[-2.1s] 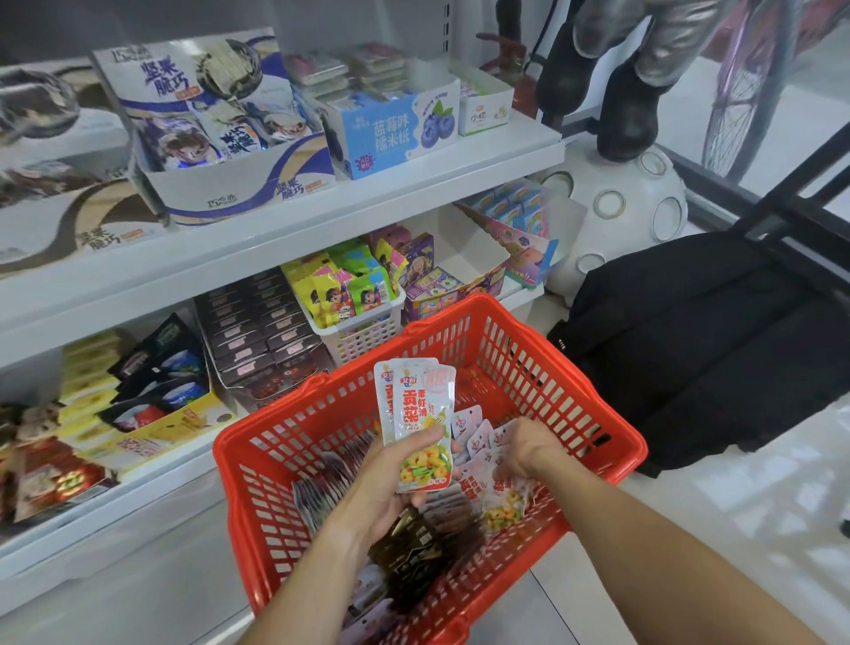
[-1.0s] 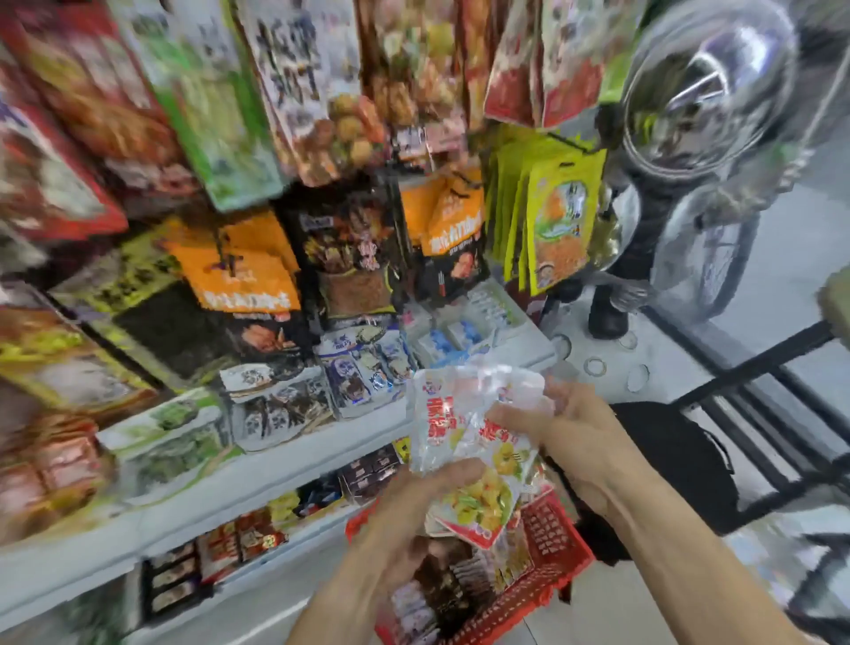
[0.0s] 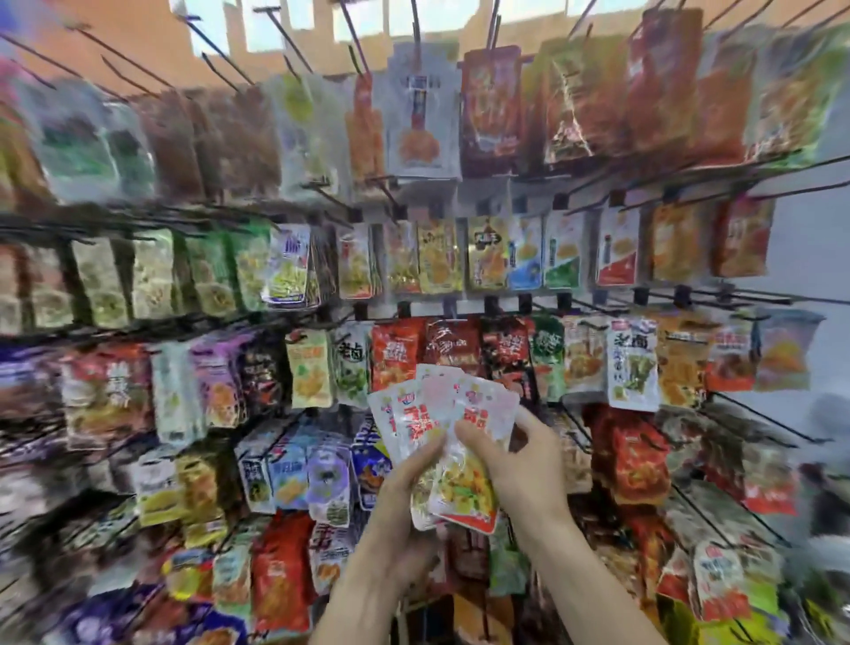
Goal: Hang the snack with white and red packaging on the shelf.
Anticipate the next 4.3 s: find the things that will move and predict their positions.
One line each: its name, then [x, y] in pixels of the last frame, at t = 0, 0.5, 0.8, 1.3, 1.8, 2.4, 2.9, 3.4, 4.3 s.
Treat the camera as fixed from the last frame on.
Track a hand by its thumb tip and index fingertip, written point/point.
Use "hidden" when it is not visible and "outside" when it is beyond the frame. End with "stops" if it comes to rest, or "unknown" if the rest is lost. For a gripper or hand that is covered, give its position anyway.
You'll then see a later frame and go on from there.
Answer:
stack of white and red snack packets: [442, 446] [348, 410] [352, 405] [309, 327] [284, 324] [241, 311] [239, 306] [251, 313] [242, 317]
white and red snack packet: [475, 450] [409, 416] [403, 408] [370, 326] [352, 323] [330, 252] [329, 254] [300, 239] hidden
white and red snack packet: hidden hidden hidden hidden hidden hidden hidden [282, 294] [322, 253]
left hand: [457, 443]/[485, 452] [378, 416]/[388, 425] [381, 409]/[405, 411] [343, 330]/[360, 331] [314, 326]/[338, 321] [263, 317]/[285, 313] [259, 310]/[281, 306] [277, 316]/[296, 311] [262, 324]/[281, 322]
right hand: [456, 422]/[471, 401] [396, 390]/[416, 374] [387, 384]/[413, 370] [356, 301]/[374, 294] [362, 317]/[355, 284] [322, 231]/[328, 211] [319, 232]/[338, 204] [292, 255]/[313, 263] [325, 215]/[329, 202]

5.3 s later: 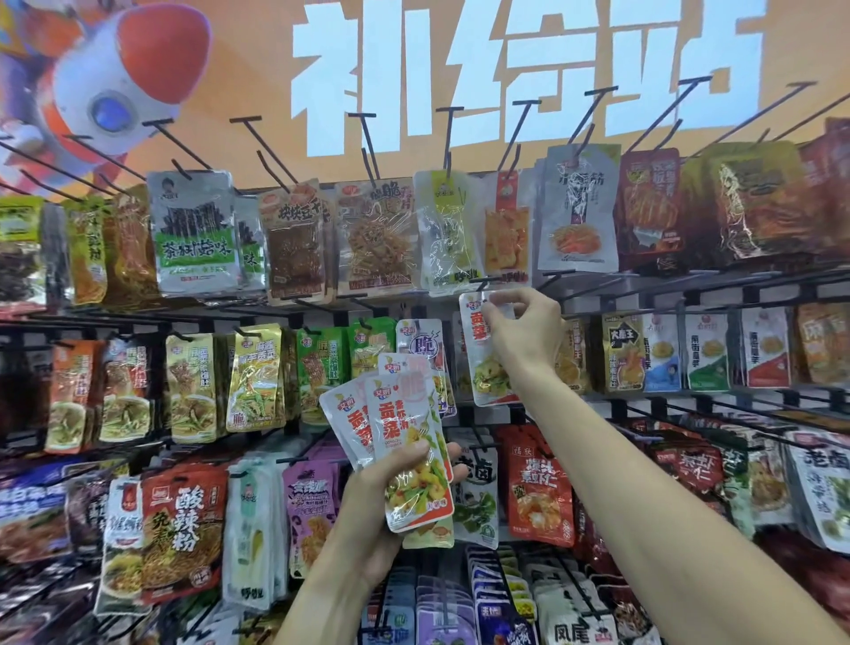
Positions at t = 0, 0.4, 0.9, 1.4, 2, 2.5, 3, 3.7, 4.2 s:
stack of white and red snack packets: [396, 439] [394, 441] [394, 441] [391, 439] [419, 432] [410, 417] [410, 399] [394, 399] [415, 396]
white and red snack packet: hidden hidden hidden hidden [448, 436] [459, 438] [485, 359] [489, 357] [479, 349]
white and red snack packet: hidden hidden hidden hidden hidden hidden [435, 395] [418, 396] [448, 394]
left hand: [436, 453]/[439, 443] [433, 457]/[436, 445] [435, 456]/[435, 446] [435, 455]/[435, 443] [474, 457]/[470, 434] [450, 421]/[465, 429] [449, 413]/[455, 418] [428, 416]/[435, 420] [459, 412]/[457, 412]
right hand: [488, 301]/[490, 297] [483, 307]/[486, 290] [474, 297]/[479, 292] [477, 311]/[487, 302] [440, 393]/[467, 379] [473, 384]/[488, 376] [477, 322]/[494, 298] [475, 318]/[490, 296] [476, 331]/[496, 330]

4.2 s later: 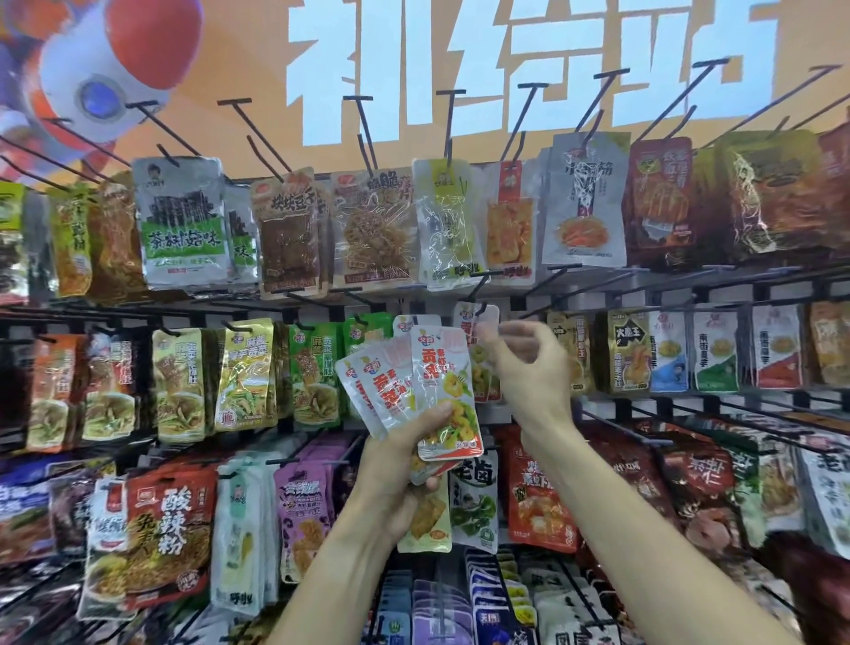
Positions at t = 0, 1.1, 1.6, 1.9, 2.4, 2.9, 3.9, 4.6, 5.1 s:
white and red snack packet: [446, 394] [485, 358] [480, 331] [480, 331] hidden hidden hidden hidden hidden
white and red snack packet: hidden [425, 405] [449, 404] [472, 413] [488, 354] [482, 352] [488, 354] [476, 353] [479, 325]
white and red snack packet: hidden hidden hidden hidden [431, 408] [426, 402] [428, 400] [434, 398] [463, 395]
left hand: [458, 412]/[456, 412] [422, 388]/[445, 403] [453, 393]/[461, 404] [457, 386]/[471, 401] [414, 404]/[452, 426] [405, 399]/[444, 418] [408, 394]/[446, 414] [418, 392]/[451, 397] [452, 392]/[453, 388]
right hand: [476, 327]/[498, 327] [479, 332]/[492, 303] [496, 313]/[507, 317] [474, 374]/[500, 361] [494, 314]/[501, 292] [489, 310]/[496, 286] [484, 305]/[509, 295] [476, 323]/[475, 317] [455, 369]/[477, 352]

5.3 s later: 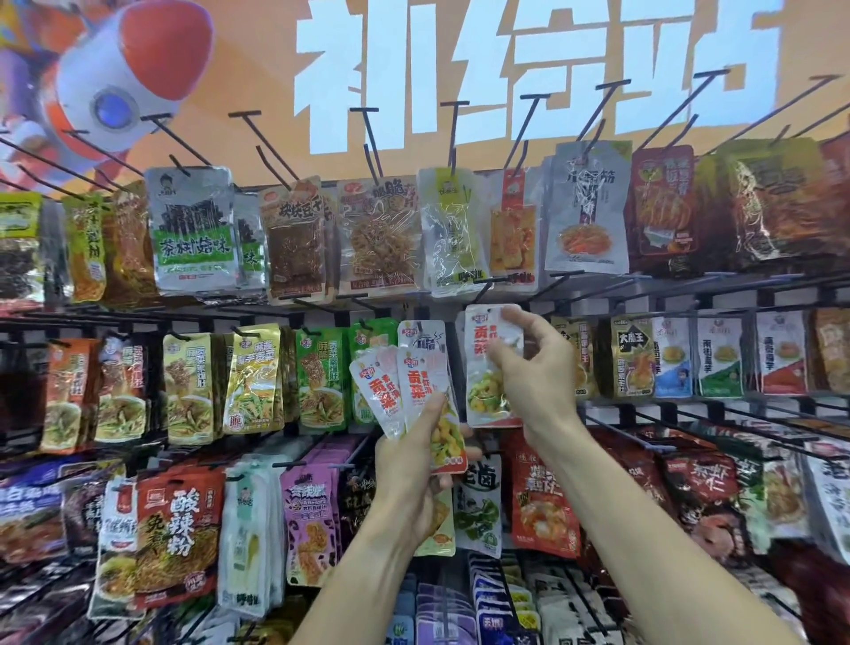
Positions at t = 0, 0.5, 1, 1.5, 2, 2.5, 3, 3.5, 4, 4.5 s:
stack of white and red snack packets: [412, 403] [413, 401] [407, 388] [412, 398] [414, 396] [418, 394] [436, 394] [419, 400] [412, 398] [409, 384]
white and red snack packet: [491, 366] [490, 364] [482, 333] hidden hidden hidden hidden hidden hidden hidden
white and red snack packet: [433, 410] [426, 406] [463, 401] [488, 362] [490, 353] [491, 358] [482, 354] hidden hidden hidden
white and red snack packet: hidden hidden hidden hidden hidden hidden [452, 398] [488, 360] [491, 357] [483, 343]
left hand: [445, 393]/[453, 413] [411, 402]/[450, 421] [458, 399]/[458, 389] [444, 386]/[457, 411] [401, 388]/[451, 405] [411, 386]/[454, 404] [450, 384]/[462, 384] [423, 379]/[455, 395] [415, 377]/[438, 388] [457, 375]/[457, 381]
right hand: [491, 340]/[501, 308] [487, 338]/[496, 313] [459, 372]/[494, 351] [490, 341]/[502, 315] [491, 327]/[503, 294] [503, 341]/[501, 301] [488, 333]/[498, 320] [487, 329]/[513, 308] [494, 321]/[495, 290] [470, 343]/[494, 335]

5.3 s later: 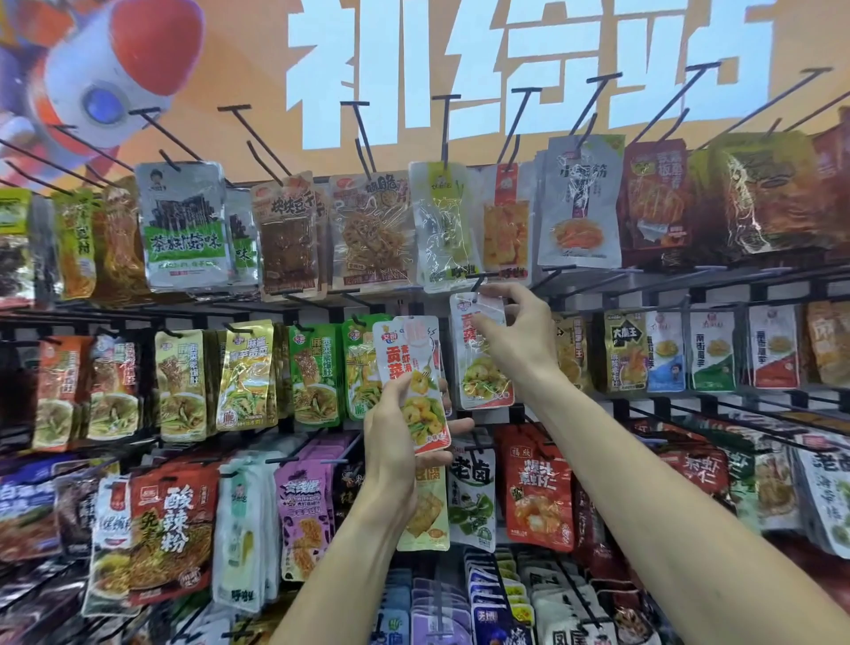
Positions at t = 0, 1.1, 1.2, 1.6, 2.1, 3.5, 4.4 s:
stack of white and red snack packets: [412, 384] [438, 388] [454, 388] [488, 357] [491, 356] [491, 358] [482, 360]
left hand: [409, 373]/[444, 383] [437, 375]/[466, 387] [454, 380]/[477, 396] [480, 336]/[458, 289] [478, 330]/[468, 284] [476, 312]/[467, 288] [466, 348]/[461, 319]
right hand: [475, 310]/[484, 283] [478, 319]/[493, 306] [484, 328]/[501, 326] [496, 331]/[496, 300] [501, 332]/[496, 300] [487, 306]/[488, 298] [483, 332]/[476, 305]

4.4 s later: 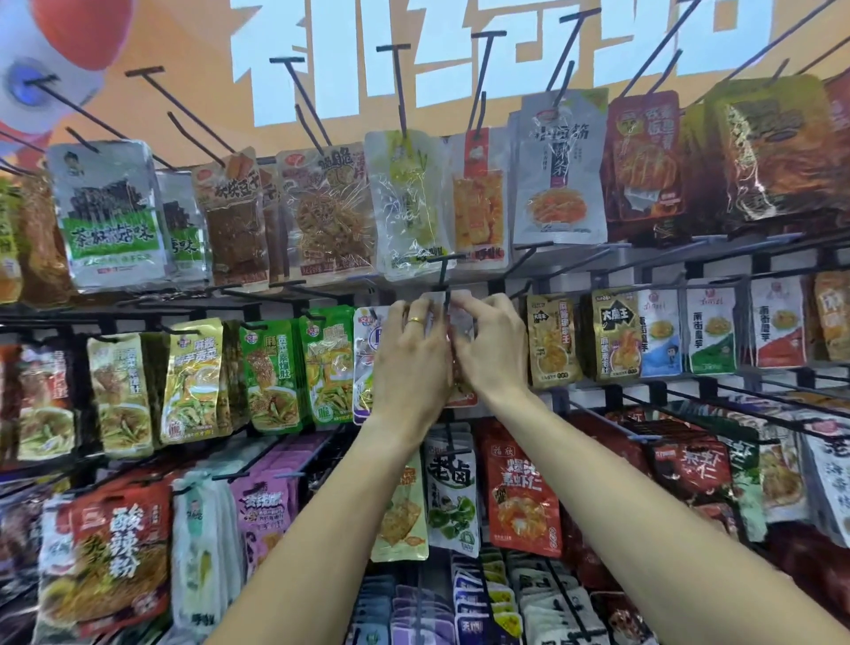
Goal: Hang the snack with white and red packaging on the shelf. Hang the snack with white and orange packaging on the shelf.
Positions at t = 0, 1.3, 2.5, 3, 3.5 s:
left hand: [437, 340]/[430, 308] outside outside outside outside

